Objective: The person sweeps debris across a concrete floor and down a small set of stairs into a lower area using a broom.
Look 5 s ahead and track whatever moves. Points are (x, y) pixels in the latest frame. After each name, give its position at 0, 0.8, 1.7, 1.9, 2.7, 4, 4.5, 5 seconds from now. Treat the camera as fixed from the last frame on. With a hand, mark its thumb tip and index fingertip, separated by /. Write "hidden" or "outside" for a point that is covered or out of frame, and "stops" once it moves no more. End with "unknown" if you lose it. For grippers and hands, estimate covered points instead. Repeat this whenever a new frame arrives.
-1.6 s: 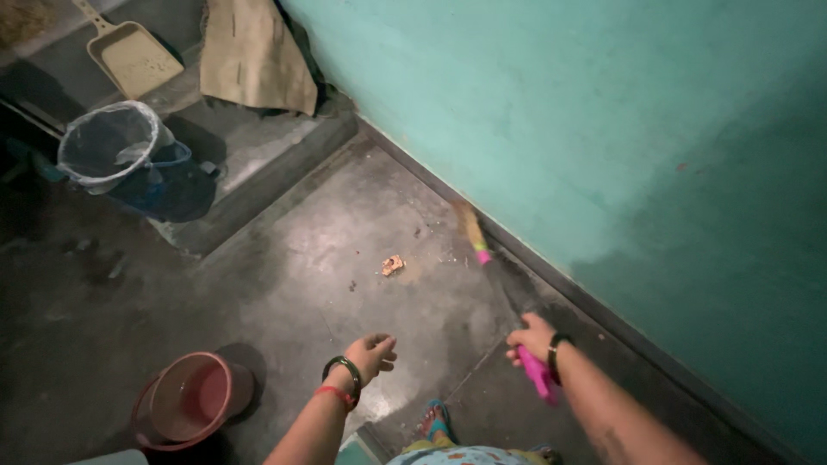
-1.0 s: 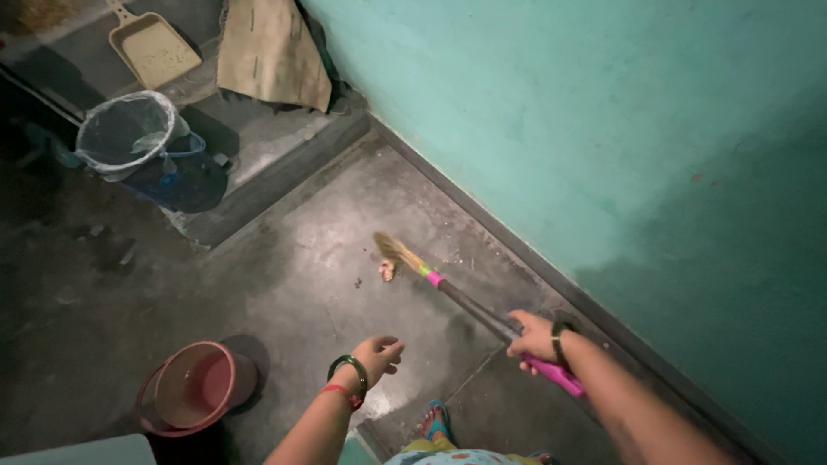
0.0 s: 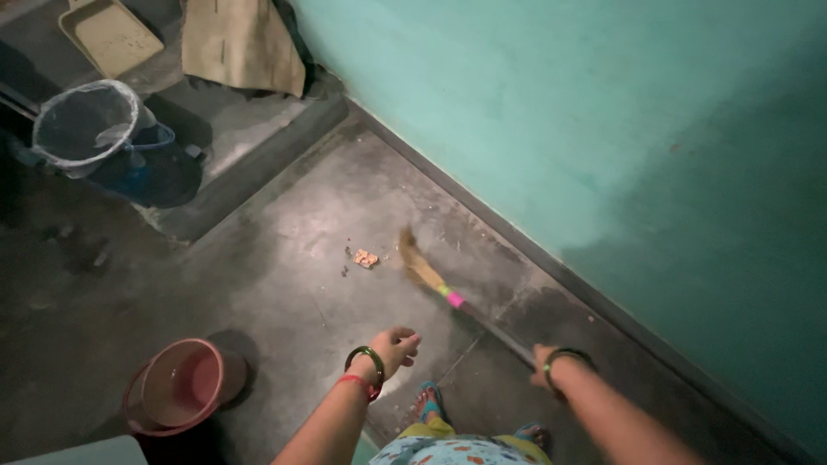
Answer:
grass broom with pink handle: (483, 323) (516, 299) (501, 340) (458, 337) (467, 311) (478, 239) (459, 238) (437, 229)
left hand: (417, 337)/(414, 337) (404, 339)/(401, 339) (429, 342)/(425, 341) (416, 343)/(413, 342) (390, 341)/(387, 340) (356, 321)/(356, 323) (368, 345)/(366, 346) (388, 323)/(386, 325)
right hand: (540, 381)/(545, 356) (559, 338)/(561, 320) (563, 392)/(564, 364) (517, 385)/(517, 359) (517, 357)/(519, 333) (536, 272)/(542, 259) (503, 265)/(509, 253) (509, 250)/(504, 232)

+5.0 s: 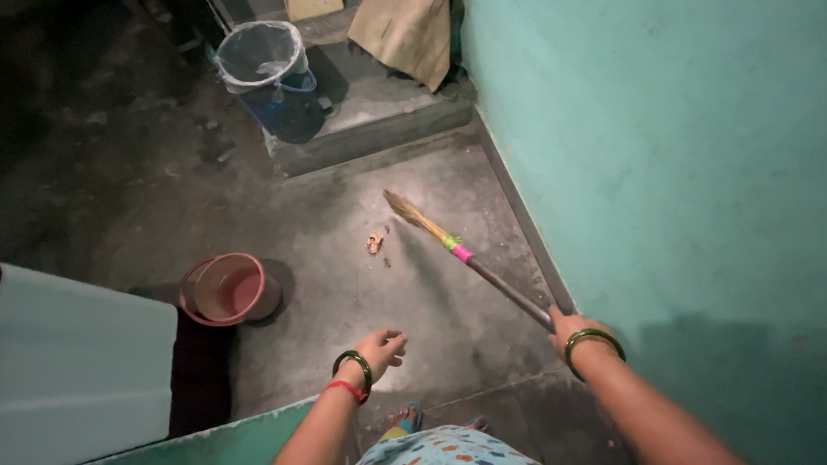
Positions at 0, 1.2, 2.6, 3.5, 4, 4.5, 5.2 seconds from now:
grass broom with pink handle: (491, 278) (466, 305) (356, 352) (448, 324) (448, 275) (507, 299) (477, 277)
small crumpled orange wrapper: (375, 243) (375, 243) (375, 243) (375, 243) (370, 226) (378, 209) (378, 209)
left hand: (402, 338)/(400, 337) (331, 314)/(334, 314) (287, 295)/(289, 294) (319, 283)/(320, 284) (326, 311)/(325, 310) (358, 299)/(357, 298) (354, 318)/(352, 318)
right hand: (551, 338)/(556, 316) (539, 337)/(534, 318) (414, 349)/(405, 338) (520, 318)/(511, 313) (501, 301)/(501, 290) (583, 292)/(568, 289) (542, 313)/(545, 296)

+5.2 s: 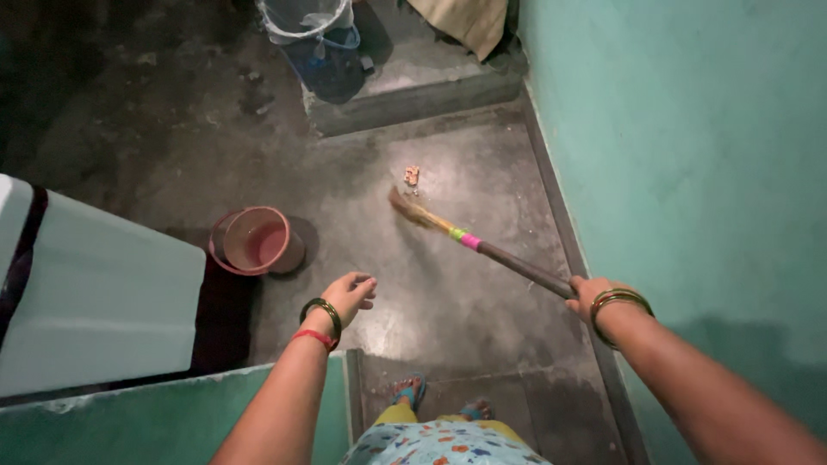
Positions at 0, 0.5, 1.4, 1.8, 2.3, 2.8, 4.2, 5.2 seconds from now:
grass broom with pink handle: (504, 258) (482, 329) (502, 268) (500, 284) (511, 311) (508, 302) (596, 261) (483, 333)
left hand: (373, 282)/(371, 280) (374, 281)/(371, 279) (377, 276)/(374, 274) (372, 276)/(371, 275) (369, 281)/(366, 280) (371, 282)/(370, 281) (405, 281)/(402, 280) (356, 279)/(356, 278)
right hand: (568, 305)/(574, 289) (569, 329)/(550, 317) (560, 318)/(571, 310) (562, 331)/(569, 315) (570, 347)/(579, 336) (571, 343)/(587, 326) (651, 321)/(671, 324) (553, 345)/(557, 325)

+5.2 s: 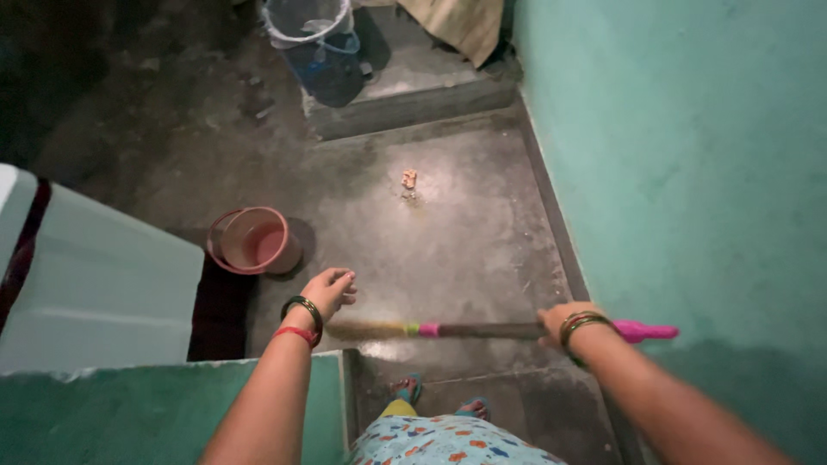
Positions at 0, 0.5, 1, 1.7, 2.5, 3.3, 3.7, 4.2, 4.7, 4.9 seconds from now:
grass broom with pink handle: (476, 331) (510, 290) (566, 300) (516, 221) (484, 198) (482, 224) (523, 227) (507, 178) (534, 174) (530, 159)
left hand: (351, 276)/(351, 275) (361, 284)/(358, 283) (414, 270)/(411, 270) (420, 194)/(418, 196) (366, 182)/(365, 185) (388, 183)/(388, 187) (387, 172)/(388, 177) (405, 158)/(404, 165) (437, 158)/(433, 165) (445, 155)/(441, 162)
right hand: (544, 342)/(549, 323) (571, 321)/(577, 307) (624, 335)/(630, 323) (505, 233)/(496, 247) (470, 243)/(492, 234) (490, 280)/(505, 263) (504, 266)/(529, 257) (514, 228)/(535, 211) (548, 222)/(558, 204) (552, 206)/(562, 189)

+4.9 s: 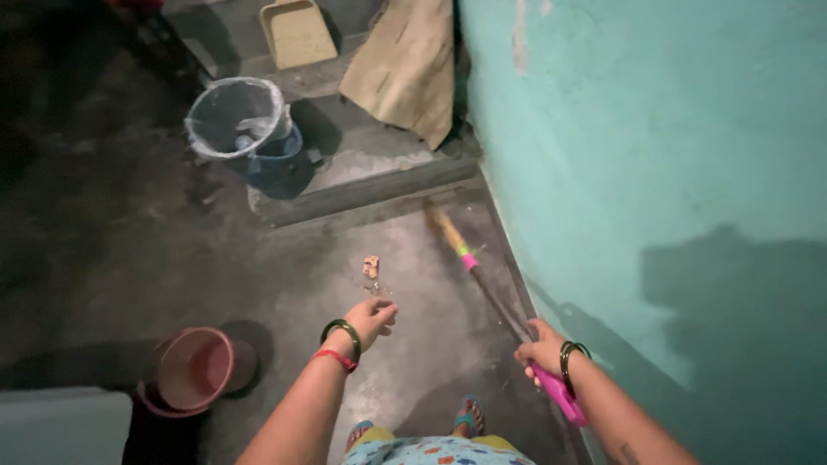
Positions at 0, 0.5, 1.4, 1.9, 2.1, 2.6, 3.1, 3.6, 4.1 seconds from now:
grass broom with pink handle: (490, 293) (502, 265) (534, 285) (476, 310) (476, 280) (449, 289) (484, 285) (451, 328) (501, 328)
left hand: (395, 308)/(393, 308) (370, 342)/(366, 340) (382, 342)/(379, 341) (383, 346)/(380, 344) (373, 352)/(370, 350) (330, 394)/(329, 392) (361, 372)/(358, 368) (347, 395)/(347, 392) (331, 415)/(334, 407)
right hand: (521, 355)/(528, 322) (516, 309)/(520, 286) (554, 331)/(556, 305) (534, 356)/(520, 324) (531, 330)/(519, 297) (497, 332)/(484, 302) (535, 334)/(522, 303) (511, 374)/(498, 340) (513, 378)/(518, 362)

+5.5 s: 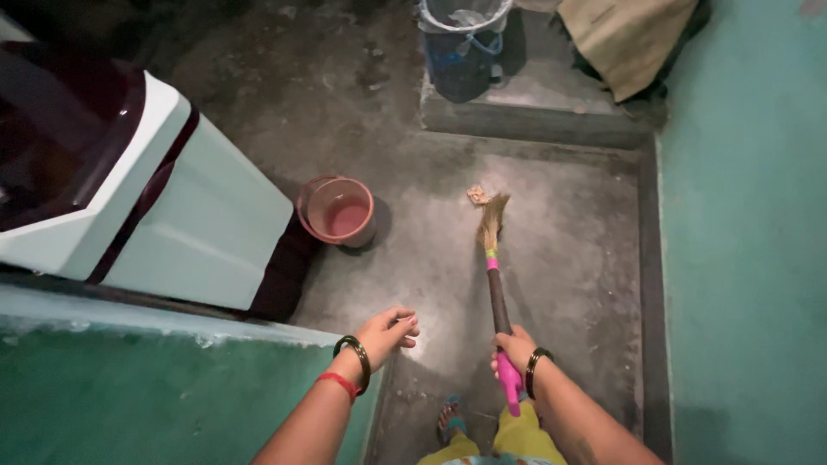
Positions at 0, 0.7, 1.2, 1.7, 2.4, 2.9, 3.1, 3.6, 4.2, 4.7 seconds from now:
grass broom with pink handle: (496, 292) (506, 264) (530, 261) (462, 277) (488, 286) (459, 257) (478, 264) (507, 280) (618, 257) (614, 239)
small crumpled orange wrapper: (477, 195) (431, 175) stops
left hand: (413, 320)/(416, 314) (444, 310)/(444, 304) (435, 308)/(437, 302) (410, 325)/(413, 319) (427, 320)/(428, 315) (400, 334)/(402, 330) (414, 324)/(416, 320) (427, 317)/(428, 313) (476, 277)/(475, 273) (552, 240)/(544, 241)
right hand: (493, 340)/(498, 333) (533, 343)/(537, 301) (512, 283)/(512, 290) (441, 289)/(440, 295) (466, 305)/(470, 311) (459, 303)/(462, 303) (485, 326)/(494, 304) (510, 317)/(514, 311) (602, 291)/(605, 290) (636, 282)/(641, 268)

